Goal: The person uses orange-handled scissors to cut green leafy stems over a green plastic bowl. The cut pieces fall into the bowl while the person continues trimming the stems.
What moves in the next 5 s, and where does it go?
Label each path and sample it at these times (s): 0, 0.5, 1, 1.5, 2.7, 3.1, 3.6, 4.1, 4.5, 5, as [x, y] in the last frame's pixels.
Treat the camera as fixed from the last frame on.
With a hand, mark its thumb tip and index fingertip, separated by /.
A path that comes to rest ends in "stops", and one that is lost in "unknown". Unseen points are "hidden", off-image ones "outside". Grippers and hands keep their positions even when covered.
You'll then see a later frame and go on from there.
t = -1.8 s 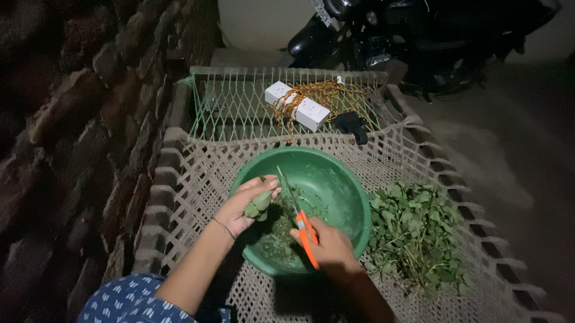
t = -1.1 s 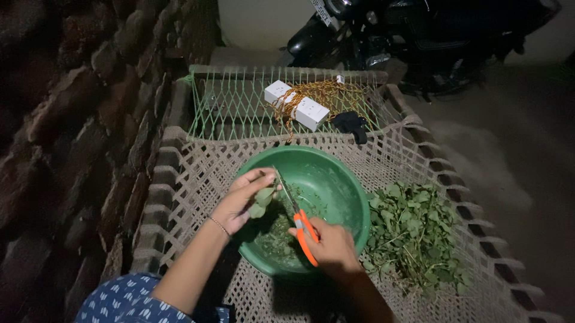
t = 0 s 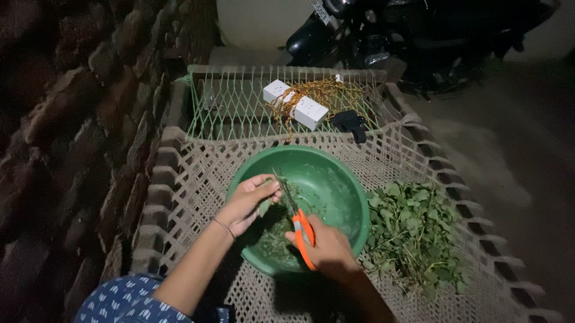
small leafy sprig: [267, 199] [268, 200] [268, 198] [271, 185] [270, 182] [270, 187] [275, 191] [277, 189] stops
left hand: [276, 184]/[279, 182] [276, 183]/[282, 183] [276, 187]/[278, 181] [279, 185]/[281, 179] [274, 180]/[276, 175] [269, 180]/[268, 176] [275, 186]/[279, 181] [269, 182]/[272, 176] [276, 189]/[281, 181] [270, 185]/[273, 177]

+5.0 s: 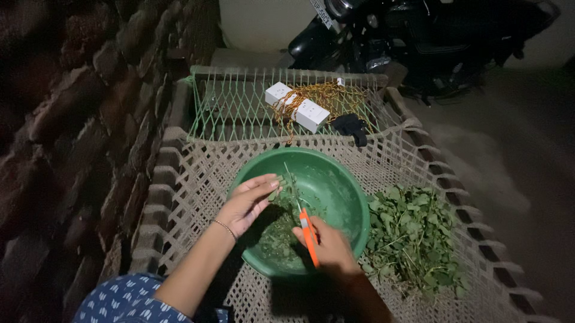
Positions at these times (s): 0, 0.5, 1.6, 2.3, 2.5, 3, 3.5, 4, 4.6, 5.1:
orange-handled scissors: [303, 214] [297, 216] [295, 215] [297, 218] [293, 220] [295, 215] [293, 220] [298, 214] [296, 214] [292, 218]
left hand: [272, 185]/[275, 177] [277, 191]/[279, 184] [276, 185]/[278, 180] [273, 185]/[276, 181] [273, 187]/[277, 182] [273, 186]/[275, 182] [278, 190]/[278, 189] [272, 187]/[274, 184] [269, 184]/[273, 182] [270, 184]/[271, 179]
right hand: [296, 231]/[305, 227] [292, 231]/[303, 233] [292, 227]/[293, 244] [289, 231]/[292, 239] [286, 236]/[292, 242] [299, 223]/[293, 242] [300, 226]/[289, 243] [306, 221]/[294, 238] [295, 226]/[296, 244] [289, 233]/[290, 245]

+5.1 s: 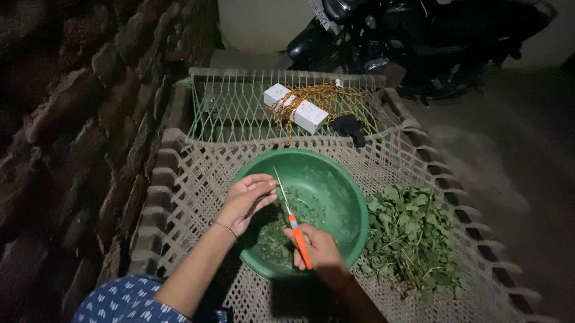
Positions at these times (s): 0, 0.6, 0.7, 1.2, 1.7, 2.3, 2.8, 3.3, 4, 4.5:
orange-handled scissors: [292, 218] [293, 219] [294, 219] [292, 225] [320, 221] [471, 221] [426, 221] [501, 224] [373, 227] [502, 222]
bunch of long leafy stems: hidden hidden hidden hidden hidden hidden hidden [451, 199] [397, 226] [414, 206]
left hand: [270, 184]/[271, 179] [269, 183]/[267, 178] [269, 184]/[267, 179] [283, 198]/[279, 188] [259, 181]/[265, 180] [284, 252]/[291, 246] [299, 236]/[303, 224] [294, 224]/[297, 213] [289, 220]/[291, 208] [287, 224]/[290, 214]
right hand: [289, 233]/[289, 245] [288, 236]/[296, 225] [292, 233]/[298, 226] [307, 226]/[286, 251] [319, 233]/[322, 247] [460, 224]/[455, 227] [425, 235]/[435, 237] [474, 217]/[477, 220] [366, 235]/[375, 240] [453, 198]/[460, 208]

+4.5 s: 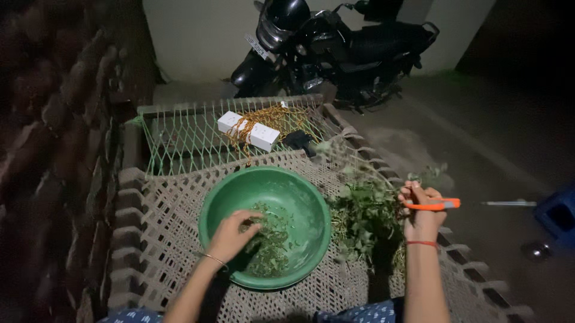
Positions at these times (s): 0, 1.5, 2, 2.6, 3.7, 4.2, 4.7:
orange-handled scissors: [460, 204] [355, 199] [320, 206] [340, 199] [310, 226] [319, 220] [343, 214]
bunch of long leafy stems: [382, 196] [279, 246] [277, 253] [251, 243] [246, 227] [253, 218] [213, 221]
left hand: [258, 227]/[261, 216] [267, 205]/[280, 197] [292, 229]/[292, 209] [292, 236]/[283, 233] [290, 207]/[287, 205] [300, 198]/[302, 197] [256, 194]/[254, 192]
right hand: [416, 185]/[423, 194] [326, 207]/[323, 211] [300, 224]/[300, 210] [314, 208]/[318, 205] [308, 231]/[301, 249] [313, 224]/[313, 247] [338, 214]/[326, 231]

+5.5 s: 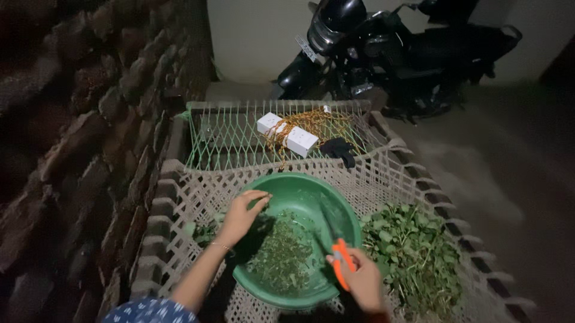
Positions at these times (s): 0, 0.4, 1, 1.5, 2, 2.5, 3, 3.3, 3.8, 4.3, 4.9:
orange-handled scissors: [338, 244] [310, 244] [306, 253] [301, 253] [310, 256] [306, 255] [303, 257] [299, 261] stops
left hand: [266, 199]/[266, 193] [278, 218]/[285, 216] [281, 225]/[289, 222] [282, 228]/[290, 219] [277, 225]/[283, 225] [280, 227]/[284, 230] [279, 226]/[282, 229] [278, 225]/[283, 227] [275, 222]/[283, 221] [275, 222]/[283, 218] [276, 220]/[281, 214]
right hand: [337, 256]/[335, 247] [303, 256]/[302, 265] [304, 263]/[308, 277] [297, 268]/[304, 269] [304, 267]/[303, 280] [300, 270]/[304, 281] [298, 275]/[302, 281] [294, 282]/[302, 268] [295, 275]/[303, 260] [294, 280]/[304, 259] [294, 280]/[300, 276]

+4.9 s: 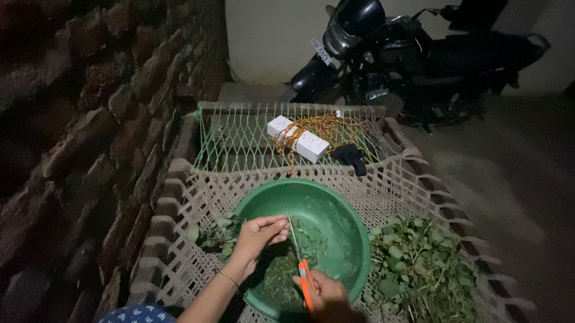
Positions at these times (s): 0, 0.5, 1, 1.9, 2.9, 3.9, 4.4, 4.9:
left hand: [281, 224]/[285, 219] [279, 223]/[283, 223] [280, 225]/[284, 225] [281, 227]/[287, 226] [283, 228]/[290, 229] [277, 225]/[282, 223] [281, 228]/[290, 223] [282, 230]/[287, 226]
right hand: [297, 284]/[303, 280] [298, 278]/[308, 281] [297, 285]/[307, 279] [298, 284]/[305, 274] [300, 284]/[308, 278] [301, 283]/[314, 271] [300, 283]/[312, 282] [301, 282]/[317, 265]

